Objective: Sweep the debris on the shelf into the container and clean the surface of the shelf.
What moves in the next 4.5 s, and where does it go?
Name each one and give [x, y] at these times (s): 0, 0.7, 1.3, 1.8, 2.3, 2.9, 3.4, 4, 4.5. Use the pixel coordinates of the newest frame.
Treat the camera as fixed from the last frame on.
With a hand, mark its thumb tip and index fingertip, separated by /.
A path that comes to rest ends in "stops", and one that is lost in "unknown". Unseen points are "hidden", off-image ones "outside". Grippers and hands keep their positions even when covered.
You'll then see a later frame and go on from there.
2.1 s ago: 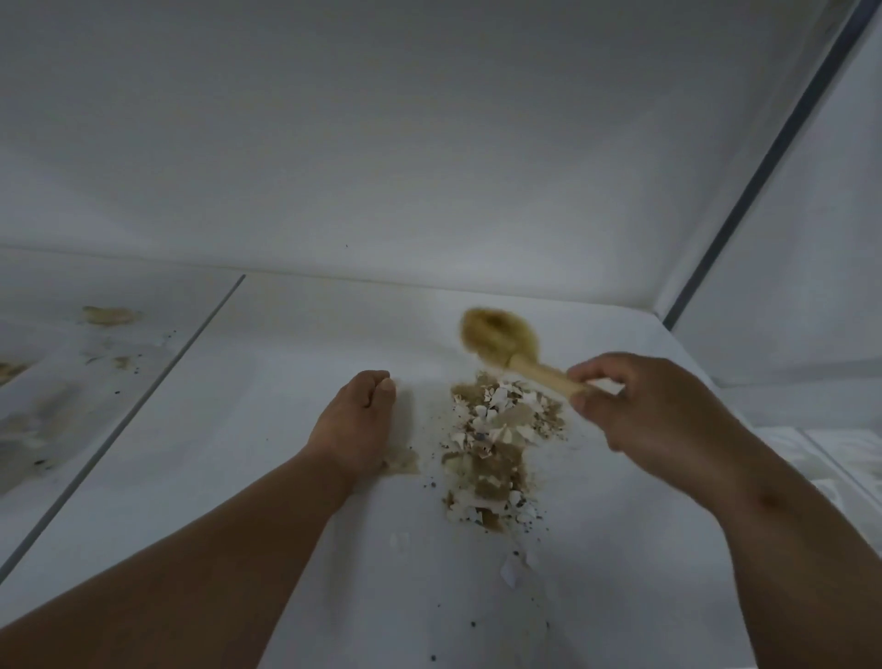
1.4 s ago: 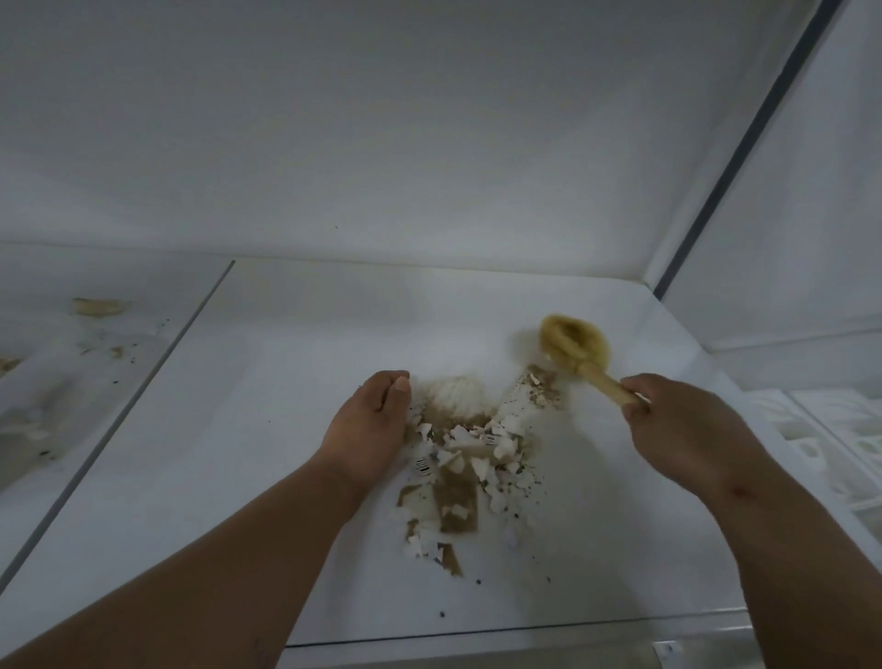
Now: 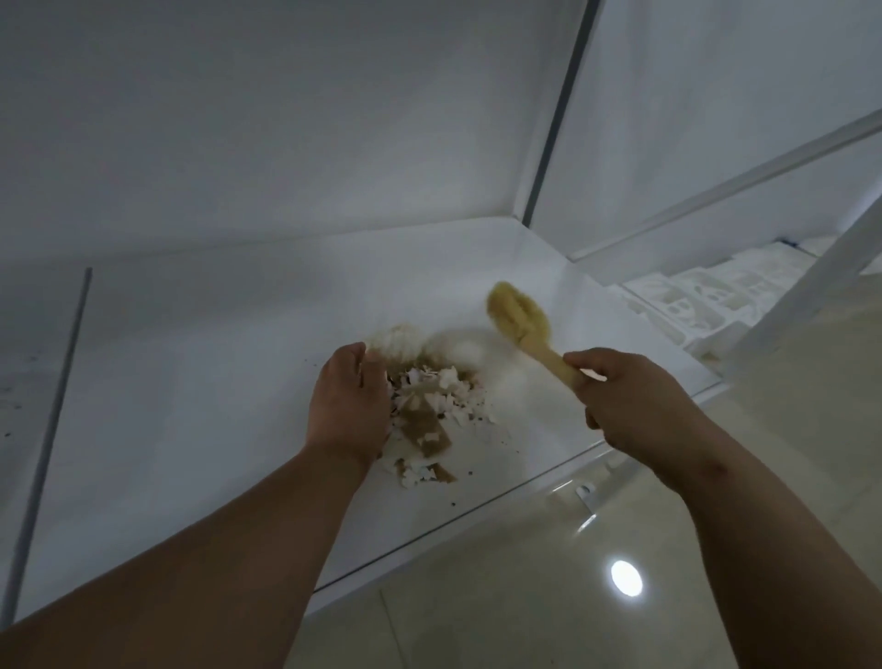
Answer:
wooden-handled bristle brush: [533, 341] [416, 335] [403, 371] [375, 386] [290, 430] [384, 438] [453, 386] [448, 341] [354, 378]
pile of paper scraps and dirt: [427, 403] [424, 416] [426, 428] [421, 443] [416, 475] [432, 458] [439, 439] [440, 428] [440, 428]
left hand: [368, 351]/[377, 374] [351, 343]/[362, 350] [279, 388]/[299, 381] [274, 383]/[296, 386] [154, 472]/[195, 456] [244, 452]/[279, 458] [310, 424]/[334, 430] [307, 432]/[337, 438] [234, 469]/[263, 489]
right hand: [579, 375]/[554, 359] [460, 354]/[441, 354] [452, 360]/[451, 386] [434, 385]/[429, 407] [357, 435]/[341, 445] [458, 423]/[427, 441] [508, 384]/[485, 393] [497, 354]/[462, 345] [412, 398]/[379, 390]

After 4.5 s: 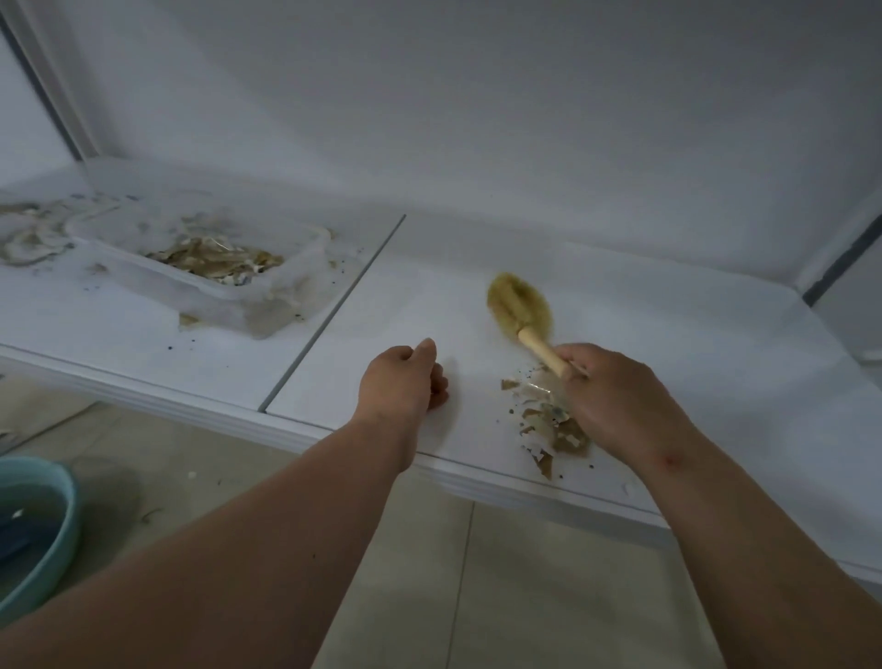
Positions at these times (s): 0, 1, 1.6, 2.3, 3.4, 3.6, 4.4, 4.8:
wooden-handled bristle brush: [529, 330] [370, 318] [456, 241] [441, 248] [242, 444] [333, 400] [659, 454] [685, 575]
clear plastic container: [209, 263] [203, 255] [324, 269] [387, 397] [301, 624] [383, 608] [524, 567] [524, 576]
pile of paper scraps and dirt: [554, 421] [554, 421] [554, 421] [554, 421] [554, 421] [554, 421] [562, 418] [567, 435]
left hand: [425, 346]/[434, 368] [241, 282]/[241, 285] [348, 324]/[341, 326] [360, 509]/[357, 484] outside outside/[390, 667] [602, 632]/[568, 616] [606, 636]/[589, 631]
right hand: [568, 366]/[545, 352] [403, 353]/[393, 334] [472, 307]/[481, 274] [463, 323]/[477, 334] [313, 497]/[331, 484] [383, 460]/[384, 435] [700, 516]/[664, 465] [751, 661]/[707, 563]

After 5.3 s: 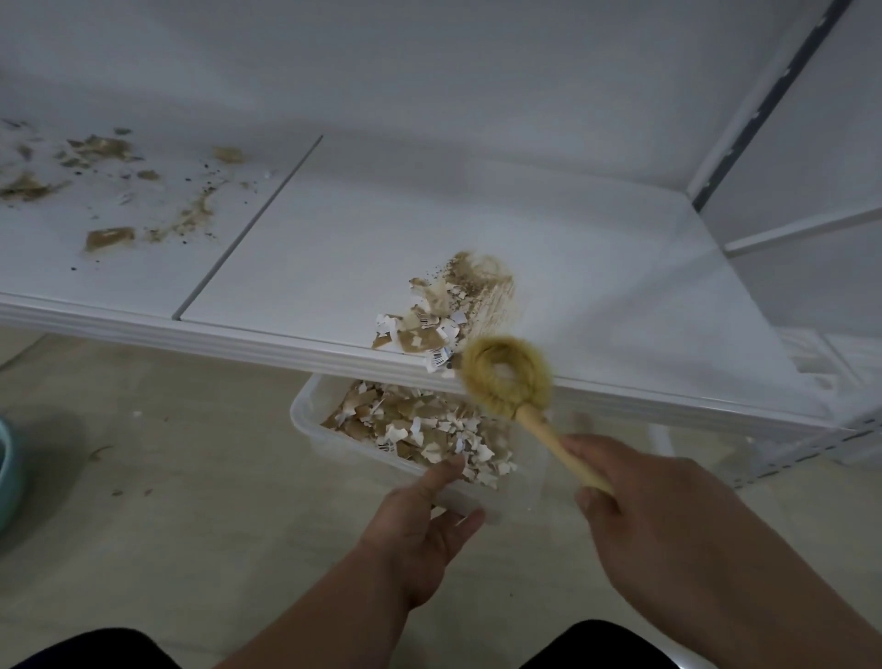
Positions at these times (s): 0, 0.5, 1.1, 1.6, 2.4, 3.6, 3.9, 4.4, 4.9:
wooden-handled bristle brush: [529, 414] [496, 410] [468, 265] [410, 282] [433, 305] [493, 291] [475, 338] [488, 342] [484, 335]
clear plastic container: [420, 435] [392, 428] [384, 421] [391, 428] [405, 435] [419, 434] [421, 432] [418, 436] [414, 439]
pile of paper scraps and dirt: [446, 309] [441, 305] [437, 318] [423, 338] [451, 335] [458, 342] [448, 366] [449, 358] [448, 358]
left hand: [476, 461]/[471, 472] [444, 454]/[444, 465] [434, 443]/[432, 457] [436, 458]/[437, 464] [452, 464]/[443, 471] [466, 464]/[453, 469] [469, 458]/[460, 467] [468, 459]/[456, 467] [459, 461]/[450, 469]
right hand: [568, 469]/[548, 412] [543, 469]/[507, 431] [496, 294]/[490, 290] [455, 310]/[438, 302] [482, 330]/[461, 328] [518, 324]/[506, 308] [530, 372]/[500, 334] [532, 387]/[505, 353] [526, 379]/[504, 341]

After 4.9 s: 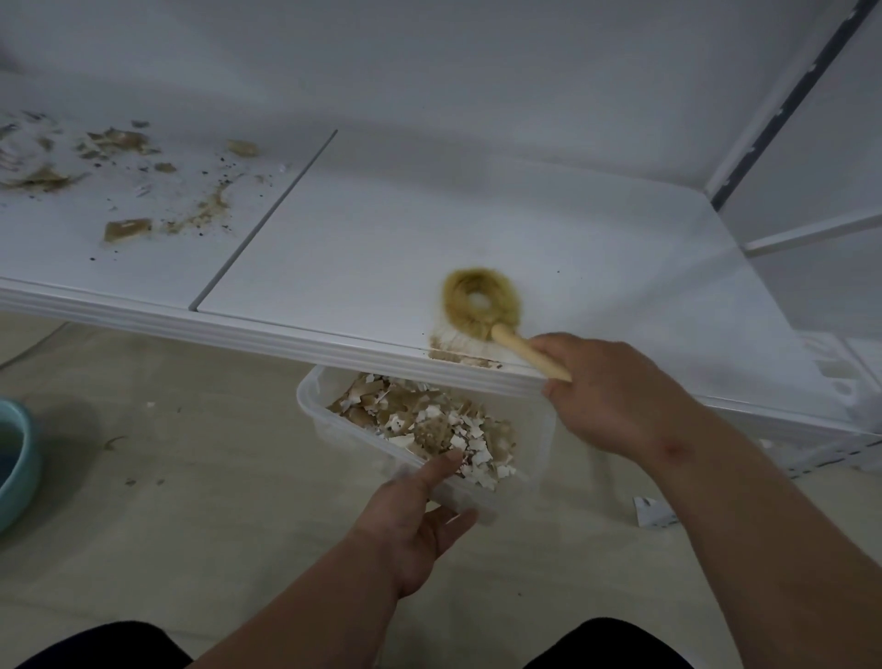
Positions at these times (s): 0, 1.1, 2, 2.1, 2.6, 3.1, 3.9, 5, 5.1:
wooden-handled bristle brush: [500, 331] [485, 359] [594, 275] [583, 276] [504, 339] [503, 337] [286, 344] [144, 263] [149, 225]
clear plastic container: [427, 435] [412, 431] [416, 428] [415, 430] [411, 428] [399, 424] [299, 419] [3, 447] [33, 401]
left hand: [474, 457]/[463, 466] [462, 417]/[451, 447] [464, 417]/[450, 444] [462, 418]/[448, 445] [459, 419]/[443, 444] [438, 418]/[424, 443] [329, 420]/[324, 443] outside/[13, 484] outside/[15, 450]
right hand: [543, 376]/[520, 337] [547, 399]/[500, 349] [627, 319]/[618, 298] [608, 317]/[602, 300] [566, 377]/[537, 359] [543, 378]/[521, 347] [343, 382]/[322, 352] [199, 342]/[226, 340] [192, 315]/[222, 320]

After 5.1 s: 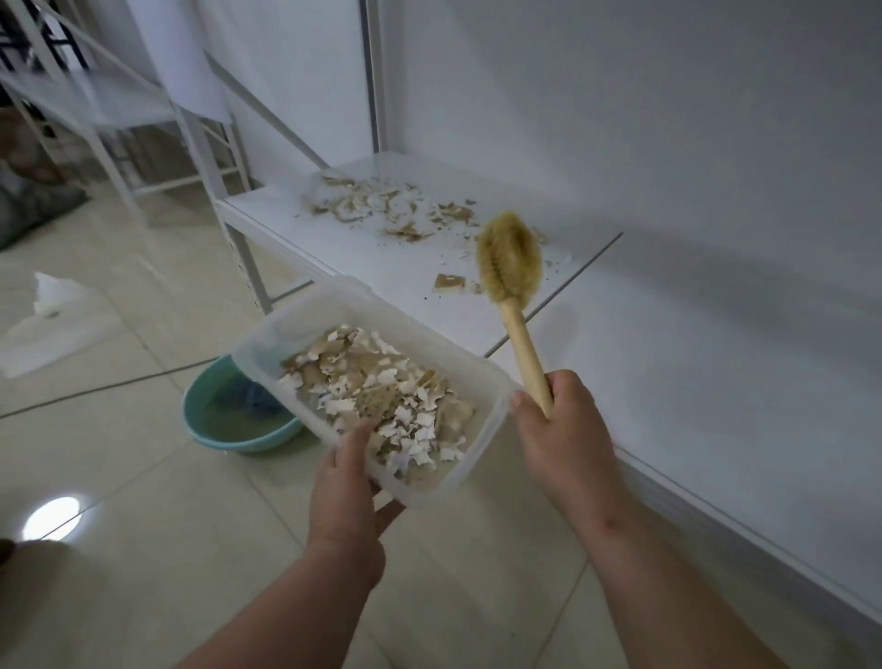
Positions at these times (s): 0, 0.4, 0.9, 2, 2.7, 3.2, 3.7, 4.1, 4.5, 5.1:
wooden-handled bristle brush: [513, 308] [633, 283] [819, 289] [499, 272] [475, 246] [478, 241] [479, 230] [521, 223] [556, 220] [543, 205]
clear plastic container: [375, 389] [534, 374] [701, 341] [701, 341] [701, 341] [701, 341] [701, 341] [701, 341] [701, 341] hidden
scattered paper scraps and dirt: [397, 210] [397, 210] [397, 210] [397, 210] [406, 224] [414, 227] [414, 231] [416, 236] [416, 238] [421, 245]
left hand: [365, 418]/[370, 424] [488, 347]/[494, 381] [503, 340]/[513, 340] [401, 244]/[400, 237] [399, 242]/[393, 231] [401, 229]/[393, 220] [402, 232]/[397, 226] [404, 232]/[398, 225] [404, 229]/[397, 222] [394, 225]/[377, 217]
right hand: [514, 381]/[529, 391] [629, 377]/[646, 370] [766, 380]/[806, 384] [486, 309]/[501, 270] [477, 273]/[481, 269] [492, 263]/[485, 258] [490, 253]/[487, 248] [525, 250]/[523, 250] [553, 243]/[559, 243] [542, 223]/[546, 231]

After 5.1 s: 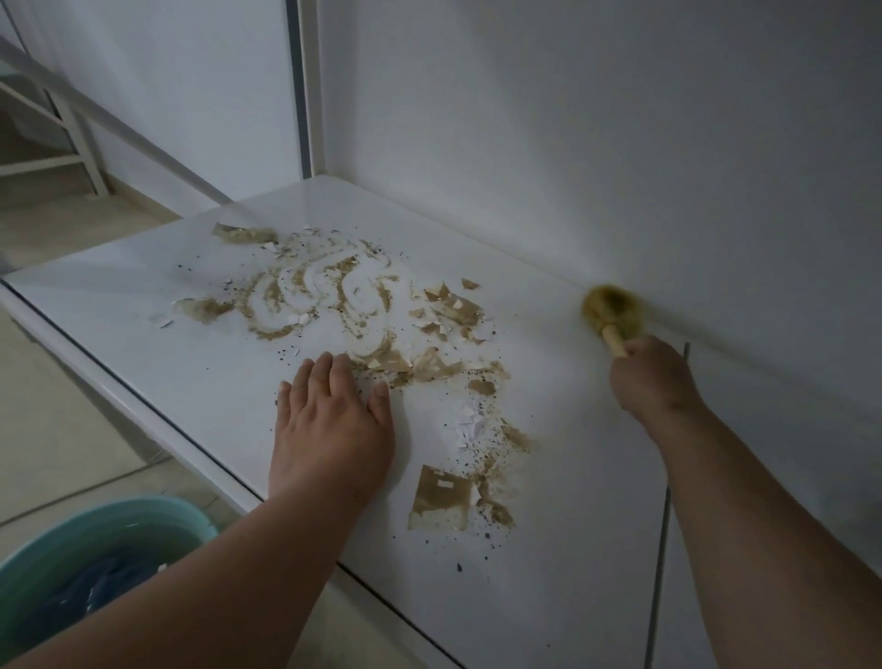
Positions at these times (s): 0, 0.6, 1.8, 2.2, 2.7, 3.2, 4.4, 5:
wooden-handled bristle brush: [613, 326] [550, 310] [43, 320] [162, 296] [208, 307] [211, 288] [253, 262] [292, 256]
scattered paper scraps and dirt: [379, 317] [380, 319] [381, 330] [361, 313] [353, 304] [350, 303] [350, 327] [383, 336]
left hand: [375, 376]/[335, 343] [373, 377]/[335, 343] [57, 337]/[57, 320] [118, 303]/[119, 277] [126, 283]/[124, 265] [151, 273]/[152, 265] [160, 271]/[161, 265] [162, 273]/[156, 264]
right hand: [619, 360]/[615, 364] [569, 348]/[559, 347] [92, 352]/[87, 332] [202, 340]/[198, 309] [239, 335]/[235, 321] [236, 317]/[235, 305] [286, 265]/[274, 276] [316, 249]/[325, 264]

